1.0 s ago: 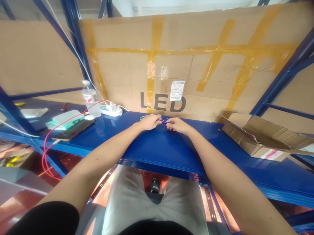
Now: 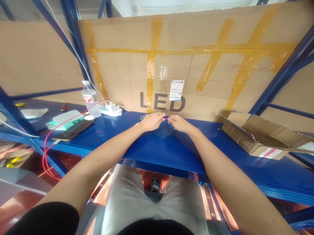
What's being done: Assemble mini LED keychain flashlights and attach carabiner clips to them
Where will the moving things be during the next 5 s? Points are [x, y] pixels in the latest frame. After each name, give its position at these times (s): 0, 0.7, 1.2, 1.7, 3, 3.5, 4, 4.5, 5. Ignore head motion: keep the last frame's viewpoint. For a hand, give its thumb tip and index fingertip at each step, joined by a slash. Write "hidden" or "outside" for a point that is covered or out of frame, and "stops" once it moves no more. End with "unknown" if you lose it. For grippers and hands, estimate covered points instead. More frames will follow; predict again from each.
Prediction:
purple mini LED flashlight: [166, 118] [162, 120] [166, 121] [165, 123] hidden hidden hidden [151, 125] [151, 124]
left hand: [164, 119]/[163, 120] [165, 117]/[159, 124] [166, 122]/[164, 123] [165, 123]/[163, 122] [153, 126]/[156, 129] [152, 125]/[156, 129] [149, 125]/[153, 128] [150, 123]/[152, 127] [151, 124]/[153, 123]
right hand: [168, 119]/[169, 124] [165, 121]/[163, 125] [166, 121]/[166, 125] [165, 124]/[164, 125] [165, 130]/[162, 129] [166, 130]/[164, 129] [166, 130]/[164, 129] [166, 130]/[163, 128] [158, 128]/[156, 125]

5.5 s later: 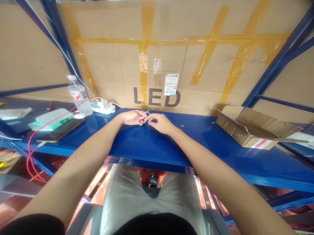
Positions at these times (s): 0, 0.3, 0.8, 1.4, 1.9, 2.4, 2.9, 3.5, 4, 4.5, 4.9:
purple mini LED flashlight: [145, 119] [147, 120] [149, 120] [152, 121] [150, 118] [151, 119] [159, 116] [155, 120] [157, 120] [148, 129] [144, 129]
left hand: [144, 122]/[147, 119] [146, 122]/[149, 119] [149, 120]/[150, 118] [143, 122]/[144, 121] [143, 122]/[145, 122] [144, 121]/[146, 121] [150, 126]/[151, 126] [147, 124]/[149, 125] [151, 125]/[154, 124] [146, 124]/[146, 123] [151, 133]/[147, 126]
right hand: [149, 123]/[146, 122] [147, 122]/[143, 120] [149, 119]/[146, 120] [152, 124]/[150, 125] [147, 123]/[149, 125] [148, 124]/[150, 124] [159, 119]/[158, 116] [155, 122]/[153, 122] [160, 121]/[158, 121] [147, 123]/[151, 127] [166, 119]/[170, 120]

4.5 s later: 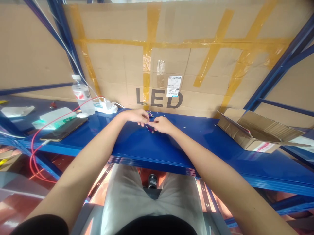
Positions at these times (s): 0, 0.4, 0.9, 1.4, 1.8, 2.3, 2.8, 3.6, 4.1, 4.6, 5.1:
purple mini LED flashlight: [151, 129] [147, 129] [143, 129] stops
purple mini LED flashlight: hidden [168, 123] [164, 124] [162, 121] [161, 119] [162, 117] [161, 116] [163, 120] [164, 125] [162, 125] [160, 122]
left hand: [149, 125]/[149, 124] [154, 134]/[149, 127] [148, 127]/[147, 122] [162, 121]/[160, 120] [159, 118]/[158, 117] [162, 120]/[157, 121] [160, 118]/[158, 118] [161, 120]/[161, 120] [164, 123]/[164, 123] [163, 123]/[163, 123] [161, 119]/[162, 117]
right hand: [149, 124]/[154, 128] [168, 120]/[172, 121] [163, 124]/[162, 121] [160, 118]/[162, 115] [161, 120]/[159, 119] [160, 114]/[162, 115] [162, 117]/[160, 115] [161, 121]/[161, 123] [163, 126]/[161, 128] [160, 127]/[159, 129] [160, 124]/[157, 120]

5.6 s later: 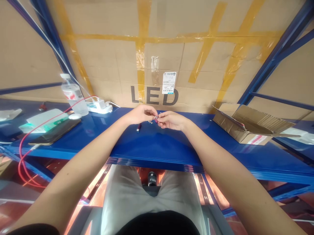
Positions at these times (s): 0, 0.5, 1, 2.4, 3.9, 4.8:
purple mini LED flashlight: [156, 119] [156, 114] [156, 112] [156, 112] [157, 110] [158, 108]
left hand: [155, 119]/[158, 117] [153, 115]/[153, 114] [154, 114]/[151, 112] [156, 111]/[153, 109] [157, 109]/[154, 107] [159, 109]/[159, 108]
right hand: [157, 122]/[157, 120] [156, 118]/[156, 114] [158, 112]/[159, 117] [158, 112]/[155, 114] [159, 113]/[159, 114] [157, 107]/[162, 113]

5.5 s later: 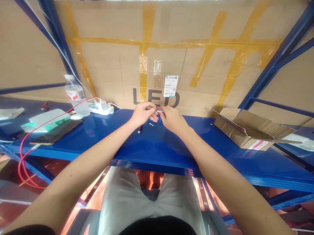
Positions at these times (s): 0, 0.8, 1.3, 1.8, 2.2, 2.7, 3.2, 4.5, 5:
purple mini LED flashlight: [159, 110] [159, 110] [159, 112] [159, 111] [160, 111] [160, 112] [159, 112] [164, 131] [164, 131]
left hand: [159, 108]/[158, 110] [160, 108]/[158, 112] [160, 110]/[158, 112] [161, 112]/[159, 116] [160, 114]/[159, 118] [159, 114]/[159, 118] [160, 113]/[160, 117] [148, 124]/[147, 125] [159, 124]/[159, 124]
right hand: [161, 112]/[159, 111] [160, 111]/[163, 120] [158, 113]/[157, 115] [160, 111]/[159, 117] [161, 111]/[159, 117] [160, 113]/[156, 117] [158, 112]/[156, 111] [162, 131]/[163, 130] [165, 130]/[164, 130]

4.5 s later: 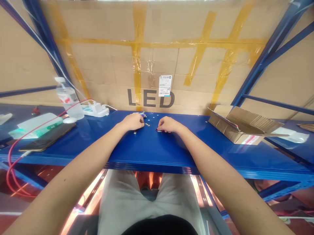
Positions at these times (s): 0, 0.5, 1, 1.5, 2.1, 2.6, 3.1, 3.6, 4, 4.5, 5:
black mini LED flashlight: hidden hidden [141, 117] [142, 117] [153, 113] [153, 113] [153, 114] [153, 115] [154, 115] [161, 115] [168, 111]
left hand: [143, 124]/[143, 125] [155, 124]/[155, 124] [136, 109]/[138, 110] [141, 119]/[142, 118] [149, 113]/[153, 112] [151, 114]/[152, 113] [151, 113]/[147, 119] [152, 109]/[152, 119] [151, 114]/[153, 116] [145, 119]/[144, 119] [159, 117]/[160, 117]
right hand: [158, 131]/[159, 130] [161, 129]/[160, 130] [160, 125]/[159, 121] [159, 125]/[159, 124] [155, 116]/[154, 109] [157, 114]/[156, 118] [156, 114]/[156, 119] [154, 116]/[155, 115] [154, 118]/[155, 115] [159, 114]/[160, 112] [166, 110]/[168, 109]

